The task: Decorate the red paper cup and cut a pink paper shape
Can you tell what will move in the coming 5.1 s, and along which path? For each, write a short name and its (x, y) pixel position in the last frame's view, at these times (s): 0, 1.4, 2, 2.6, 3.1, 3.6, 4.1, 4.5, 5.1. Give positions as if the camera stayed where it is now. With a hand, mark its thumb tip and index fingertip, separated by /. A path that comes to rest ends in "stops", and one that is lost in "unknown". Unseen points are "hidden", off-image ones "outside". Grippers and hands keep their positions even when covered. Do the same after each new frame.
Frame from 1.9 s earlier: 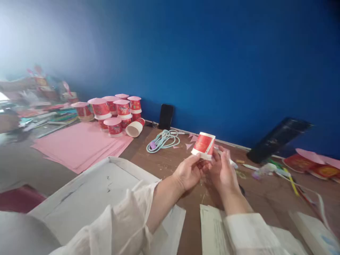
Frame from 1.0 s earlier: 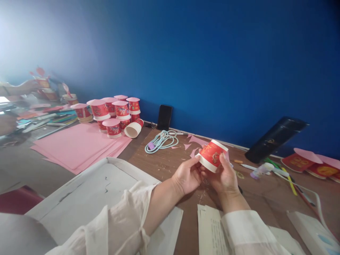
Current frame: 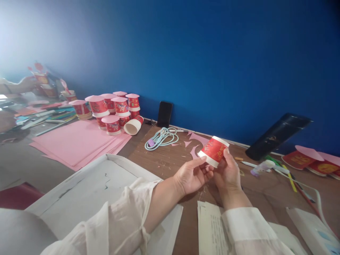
red paper cup: (214, 151) (199, 145) (198, 144) (200, 144) (198, 141) (203, 142) (216, 152) (199, 145) (201, 146)
white marker with pale blue end: hidden (220, 169) (221, 171) (214, 176) (218, 175) (227, 165) (232, 166) (226, 165) (221, 168)
left hand: (206, 157)/(210, 158) (198, 154)/(199, 154) (195, 153)/(197, 153) (191, 151)/(191, 153) (198, 152)/(198, 152) (204, 155)/(202, 155) (204, 156)/(205, 159) (197, 153)/(199, 152) (203, 154)/(203, 157)
right hand: (224, 148)/(213, 146) (206, 161)/(207, 156) (206, 162)/(206, 157) (200, 167)/(200, 160) (204, 165)/(205, 157) (215, 154)/(223, 149) (226, 153)/(224, 152) (218, 161)/(223, 148) (208, 160)/(210, 156)

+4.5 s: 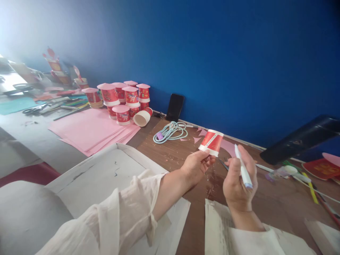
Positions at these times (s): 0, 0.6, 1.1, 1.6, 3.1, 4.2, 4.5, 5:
white marker with pale blue end: (243, 166) (236, 169) (237, 169) (237, 167) (235, 167) (243, 171) stops
left hand: (209, 151)/(211, 150) (217, 152)/(216, 155) (217, 154)/(217, 155) (217, 154)/(218, 156) (211, 154)/(213, 153) (209, 153)/(213, 151) (209, 153)/(212, 152) (212, 154)/(215, 152)
right hand: (234, 161)/(240, 148) (222, 159)/(224, 155) (223, 159)/(225, 155) (223, 158)/(223, 155) (221, 159)/(221, 157) (226, 159)/(229, 156) stops

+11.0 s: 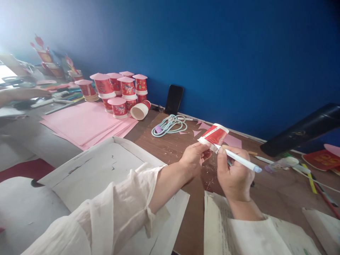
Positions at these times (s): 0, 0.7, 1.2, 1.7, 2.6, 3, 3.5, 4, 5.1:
white marker with pale blue end: (239, 159) (240, 158) (241, 158) (242, 158) (243, 158) (246, 162) (239, 158) (241, 156) (238, 158)
right hand: (221, 150)/(223, 147) (221, 150)/(223, 147) (222, 150)/(224, 147) (223, 150)/(224, 148) (225, 150)/(226, 148) (230, 150)/(231, 144) (231, 144)/(221, 141) (233, 147)/(238, 142) (223, 149)/(224, 146)

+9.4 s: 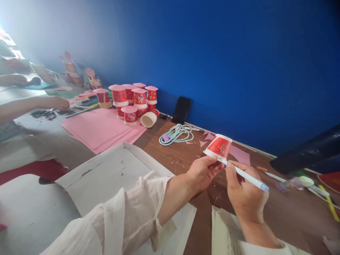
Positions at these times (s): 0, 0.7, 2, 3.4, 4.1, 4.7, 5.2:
red paper cup: (219, 148) (219, 148) (216, 141) (225, 148) (227, 148) stops
white marker with pale blue end: (245, 175) (245, 176) (247, 175) hidden (256, 174) (251, 172) (254, 173)
left hand: (217, 156)/(220, 154) (217, 157)/(219, 154) (216, 152)/(217, 150) (223, 159)/(226, 158) (229, 159)/(227, 161) stops

